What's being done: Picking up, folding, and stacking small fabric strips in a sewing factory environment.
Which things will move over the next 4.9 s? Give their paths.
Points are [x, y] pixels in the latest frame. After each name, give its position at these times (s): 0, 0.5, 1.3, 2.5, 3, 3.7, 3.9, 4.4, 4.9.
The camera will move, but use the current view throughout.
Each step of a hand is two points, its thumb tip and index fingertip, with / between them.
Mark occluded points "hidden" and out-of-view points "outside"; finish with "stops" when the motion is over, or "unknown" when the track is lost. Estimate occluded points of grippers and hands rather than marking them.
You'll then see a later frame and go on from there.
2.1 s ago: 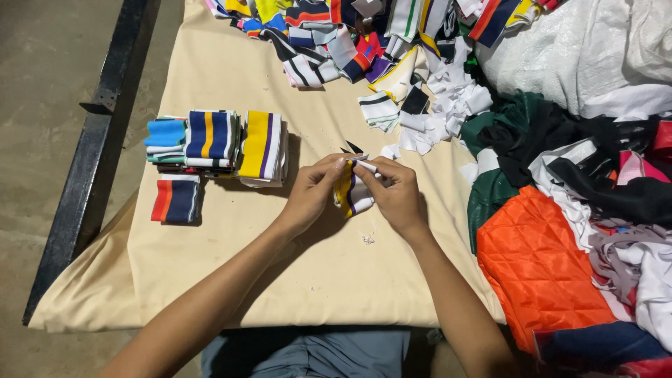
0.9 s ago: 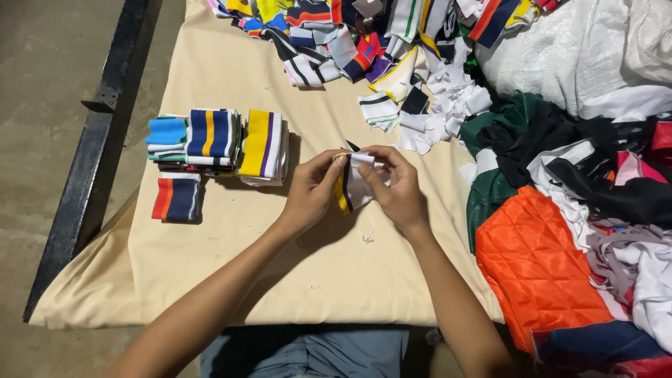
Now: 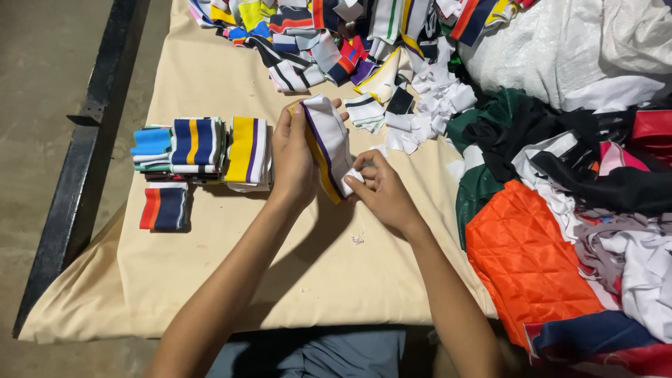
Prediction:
white fabric strip with yellow and purple stripes: [328, 149] [321, 144] [314, 146] [308, 140] [320, 156] [353, 167] [357, 168] [362, 162] [356, 168]
left hand: [300, 107]/[315, 100] [289, 106]/[306, 100] [272, 104]/[293, 94] [252, 106]/[267, 98] [282, 108]/[297, 101] [353, 166]/[362, 148] [357, 173]/[366, 153] [355, 192]/[357, 133] [352, 173]/[345, 125]
right hand: [346, 179]/[354, 166] [341, 181]/[345, 174] [323, 200]/[328, 203] [348, 163]/[350, 151] [349, 165]/[346, 163] [365, 157]/[371, 143] [368, 153]/[373, 142] [364, 162]/[376, 139] [362, 168]/[375, 136]

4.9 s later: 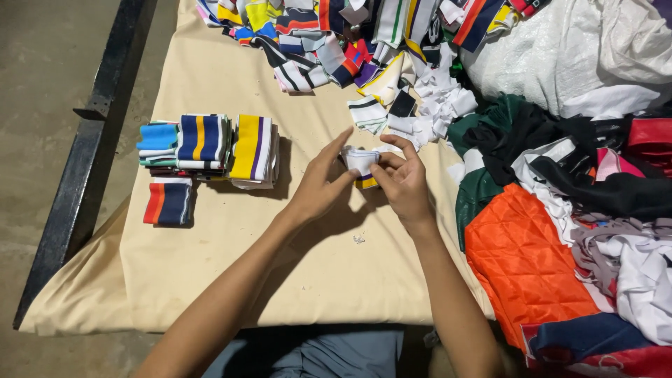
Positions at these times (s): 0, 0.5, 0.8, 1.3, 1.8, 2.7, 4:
white fabric strip with yellow and purple stripes: [362, 168] [364, 168] [363, 169] [268, 159] [246, 152] [240, 148] [247, 148]
left hand: [358, 173]/[352, 125] [360, 172]/[359, 168] [359, 180]/[355, 175] [263, 181]/[251, 165] [246, 176]/[243, 168] [261, 214]/[249, 171] [342, 163]/[341, 139]
right hand: [368, 169]/[381, 137] [378, 157]/[382, 138] [381, 154]/[384, 139] [268, 132]/[270, 119] [241, 122]/[236, 117] [256, 172]/[236, 127] [375, 142]/[375, 139]

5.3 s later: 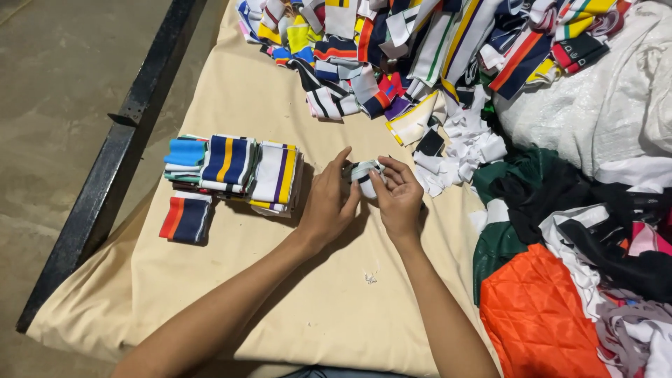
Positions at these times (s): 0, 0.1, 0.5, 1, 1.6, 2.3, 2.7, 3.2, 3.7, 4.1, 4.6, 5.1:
white fabric strip with black and mint stripes: [364, 175] [365, 174] [357, 176] [355, 182] [360, 189] [348, 183] [350, 186] [359, 200] [354, 192] [355, 191] [352, 194] [358, 187]
left hand: [354, 185]/[347, 147] [355, 183]/[346, 148] [355, 177]/[347, 158] [351, 179]/[338, 152] [343, 182]/[351, 172] [339, 175]/[336, 155] [349, 183]/[332, 151] [342, 175]/[340, 158] [350, 173]/[342, 154] [344, 169]/[336, 159] [346, 172]/[339, 161] [351, 173]/[345, 161]
right hand: [371, 172]/[381, 158] [375, 172]/[383, 155] [367, 174]/[370, 161] [370, 173]/[368, 170] [354, 186]/[364, 169] [353, 219]/[347, 214] [344, 226]/[339, 219] [376, 189]/[378, 161] [352, 194]/[357, 179] [356, 200]/[365, 188] [364, 221]/[343, 206] [361, 200]/[361, 197]

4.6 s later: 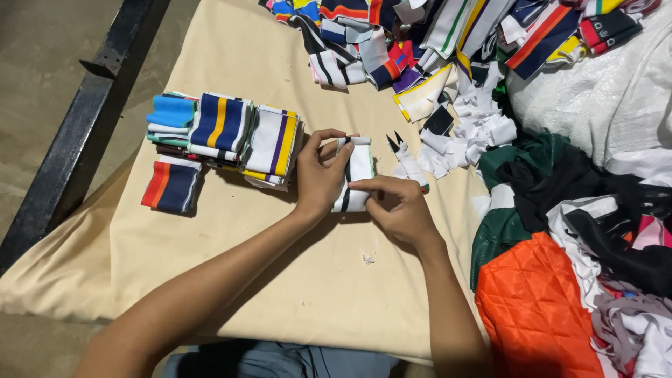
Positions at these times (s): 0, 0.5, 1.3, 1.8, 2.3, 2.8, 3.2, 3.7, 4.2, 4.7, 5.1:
white fabric strip with black and mint stripes: [356, 172] [365, 165] [364, 167] [377, 164] [386, 181] [366, 189] [362, 189] [360, 168] [365, 184] [334, 188] [173, 190]
left hand: [352, 148]/[345, 135] [359, 149]/[352, 136] [358, 152]/[355, 138] [358, 160]/[363, 136] [385, 204]/[385, 207] [351, 148]/[374, 184] [359, 163]/[369, 180] [359, 150]/[371, 161] [375, 173]/[379, 179] [335, 206]/[336, 191] [180, 196]/[172, 182]
right hand: [368, 202]/[348, 185] [368, 180]/[368, 175] [363, 181]/[371, 155] [387, 173]/[395, 155] [392, 172]/[409, 137] [371, 185]/[373, 168] [362, 198]/[360, 181] [387, 169]/[388, 133] [372, 172]/[375, 162] [357, 163]/[355, 164] [197, 170]/[203, 165]

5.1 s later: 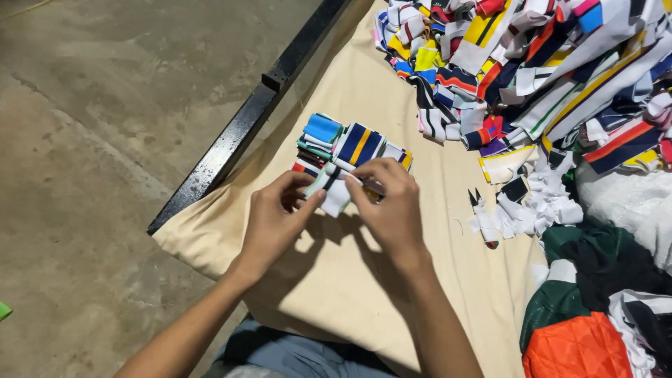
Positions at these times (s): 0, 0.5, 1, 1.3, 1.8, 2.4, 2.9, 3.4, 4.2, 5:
white fabric strip with black and mint stripes: [335, 189] [296, 183] [304, 186] [308, 188] stops
left hand: [326, 194]/[319, 181] [291, 190]/[282, 181] [299, 193]/[292, 182] [304, 168]/[296, 139] [313, 133]/[320, 110] [326, 147]/[327, 104] [328, 169]/[344, 123] [333, 169]/[324, 89] [316, 141]/[333, 112] [376, 223]/[393, 202]
right hand: [345, 178]/[350, 176] [307, 170]/[315, 175] [312, 190]/[313, 183] [323, 193]/[323, 184] [332, 150]/[340, 136] [332, 161]/[342, 130] [332, 166]/[342, 123] [324, 162]/[339, 126] [311, 167]/[321, 135] [458, 174]/[465, 160]

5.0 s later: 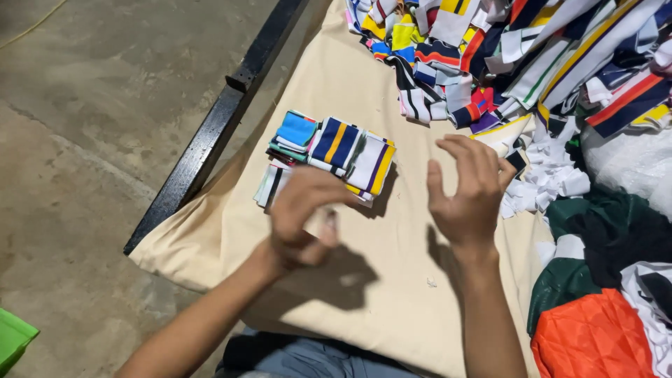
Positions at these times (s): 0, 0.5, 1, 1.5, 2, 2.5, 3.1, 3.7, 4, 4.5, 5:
left hand: [337, 226]/[356, 200] [308, 211]/[300, 188] [274, 180]/[267, 171] [273, 168]/[268, 167] [270, 165]/[262, 163] [269, 177]/[255, 185] [268, 169]/[257, 163] [264, 173]/[255, 166] [263, 173]/[253, 166] [251, 160]/[237, 145] [445, 246]/[442, 235]
right hand: [432, 161]/[438, 144] [431, 203]/[428, 206] [288, 188]/[299, 208] [297, 182]/[301, 199] [293, 182]/[295, 192] [263, 203]/[293, 213] [264, 202]/[300, 190] [284, 193]/[300, 181] [280, 195]/[289, 184] [295, 209]/[297, 203] [460, 193]/[474, 181]

